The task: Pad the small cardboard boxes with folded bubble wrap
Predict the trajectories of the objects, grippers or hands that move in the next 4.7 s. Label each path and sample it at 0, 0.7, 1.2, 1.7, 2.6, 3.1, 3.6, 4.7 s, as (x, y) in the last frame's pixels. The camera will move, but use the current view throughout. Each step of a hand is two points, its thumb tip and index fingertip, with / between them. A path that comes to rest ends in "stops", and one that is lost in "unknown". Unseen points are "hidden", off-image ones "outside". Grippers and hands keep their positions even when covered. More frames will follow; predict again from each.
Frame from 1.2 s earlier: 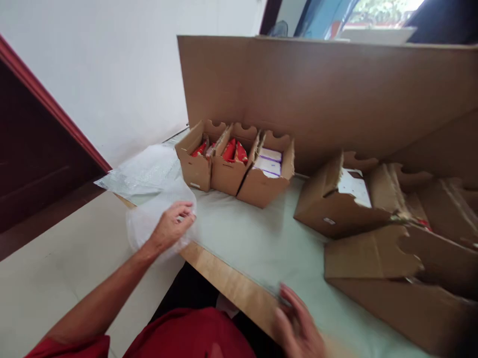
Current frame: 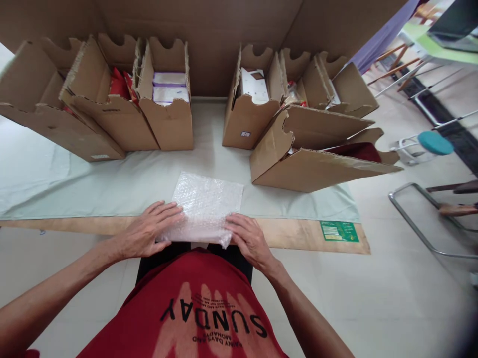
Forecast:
bubble wrap sheet: (205, 209) (212, 201) (212, 199) (214, 199) (211, 188) (213, 193) (209, 194) (324, 194)
left hand: (169, 239)/(185, 216) (183, 198)/(180, 194) (185, 183)/(184, 184) (214, 241)/(223, 222) (206, 201)/(205, 188) (204, 209)/(199, 190) (207, 194)/(197, 177) (228, 185)/(238, 166)
right hand: (232, 230)/(220, 226) (242, 211)/(245, 195) (238, 207)/(237, 204) (232, 218)/(227, 215) (226, 222)/(213, 207) (220, 208)/(210, 202) (220, 191)/(216, 181) (340, 194)/(320, 195)

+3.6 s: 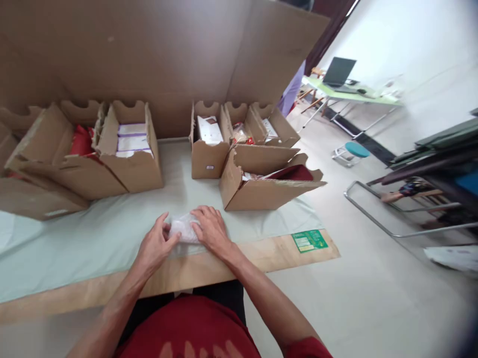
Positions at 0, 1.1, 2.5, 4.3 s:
cardboard box with red snack pouch: (267, 181) (267, 181) (266, 181) (218, 237)
bubble wrap sheet: (184, 229) (268, 219) (289, 177) (232, 241)
left hand: (179, 231)/(169, 213) (196, 220)/(202, 200) (251, 187)/(255, 189) (187, 264)/(176, 235)
right hand: (193, 224)/(189, 214) (276, 219)/(268, 220) (296, 169)/(304, 179) (260, 242)/(262, 224)

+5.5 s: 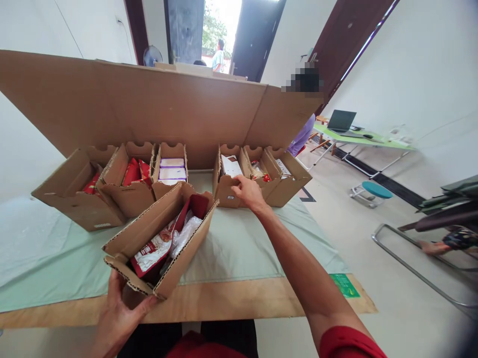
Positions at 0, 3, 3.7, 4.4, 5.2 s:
cardboard box with red snack pouch: (161, 244) (207, 227) (206, 203) (202, 183) (206, 177)
left hand: (154, 284)/(128, 263) (193, 270)/(190, 259) (199, 238)/(192, 228) (193, 214)/(189, 210) (197, 205)/(192, 197)
right hand: (235, 187)/(234, 179) (210, 272)/(221, 236) (215, 241)/(218, 216) (232, 195)/(234, 179) (235, 190)/(235, 179)

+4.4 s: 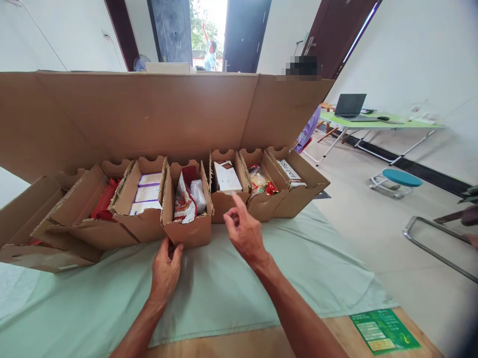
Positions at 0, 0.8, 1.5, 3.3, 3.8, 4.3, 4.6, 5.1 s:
cardboard box with red snack pouch: (187, 204) (195, 193) stops
cardboard box with white and purple packs: (143, 199) (143, 199) (146, 202) (276, 225) stops
bubble wrap sheet: hidden hidden hidden hidden outside outside outside (191, 327)
left hand: (180, 243)/(177, 236) (187, 228)/(183, 217) (189, 349)/(198, 332) (146, 302)/(151, 280) outside (22, 352)/outside (183, 330)/(193, 313) outside/(160, 349)
right hand: (226, 216)/(226, 195) (229, 209)/(228, 194) (157, 221)/(156, 222) unknown

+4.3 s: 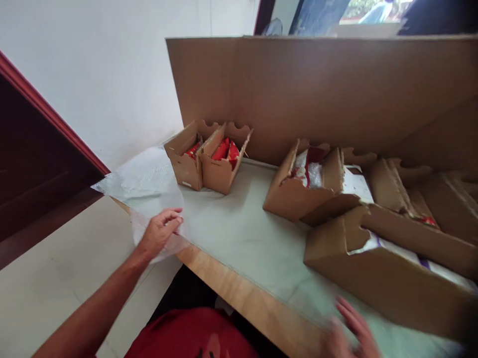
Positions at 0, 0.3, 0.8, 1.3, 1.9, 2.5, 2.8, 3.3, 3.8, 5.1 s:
bubble wrap sheet: (158, 214) (241, 280) (259, 279) (255, 276) (263, 277) (261, 278) (259, 278) (263, 273) (258, 271) (261, 265)
left hand: (183, 217)/(181, 223) (272, 277)/(273, 273) (220, 294)/(234, 274) (213, 291)/(228, 275) (235, 267)/(231, 268) (231, 253)/(231, 238) (231, 253)/(231, 242) (247, 233)/(250, 227) (244, 312)/(261, 295) (250, 272)/(254, 253)

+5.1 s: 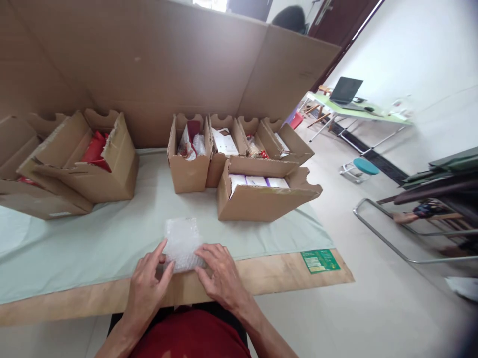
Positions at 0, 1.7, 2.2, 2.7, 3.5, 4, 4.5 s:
cardboard box with white and purple packs: (263, 190) (263, 190) (263, 190) (264, 191) (234, 219) (113, 228) (120, 218)
bubble wrap sheet: (183, 244) (274, 172) (267, 182) (109, 217) stops
left hand: (171, 259)/(168, 240) (246, 153)/(243, 159) (255, 169)/(248, 170) (244, 202)/(225, 174) (196, 252)/(167, 216) (121, 296)/(55, 284) (145, 263)/(87, 256)
right hand: (197, 268)/(191, 256) (308, 167)/(309, 171) (300, 180)/(298, 176) (293, 199)/(288, 190) (261, 230)/(268, 209) (154, 188)/(161, 167) (164, 206)/(164, 187)

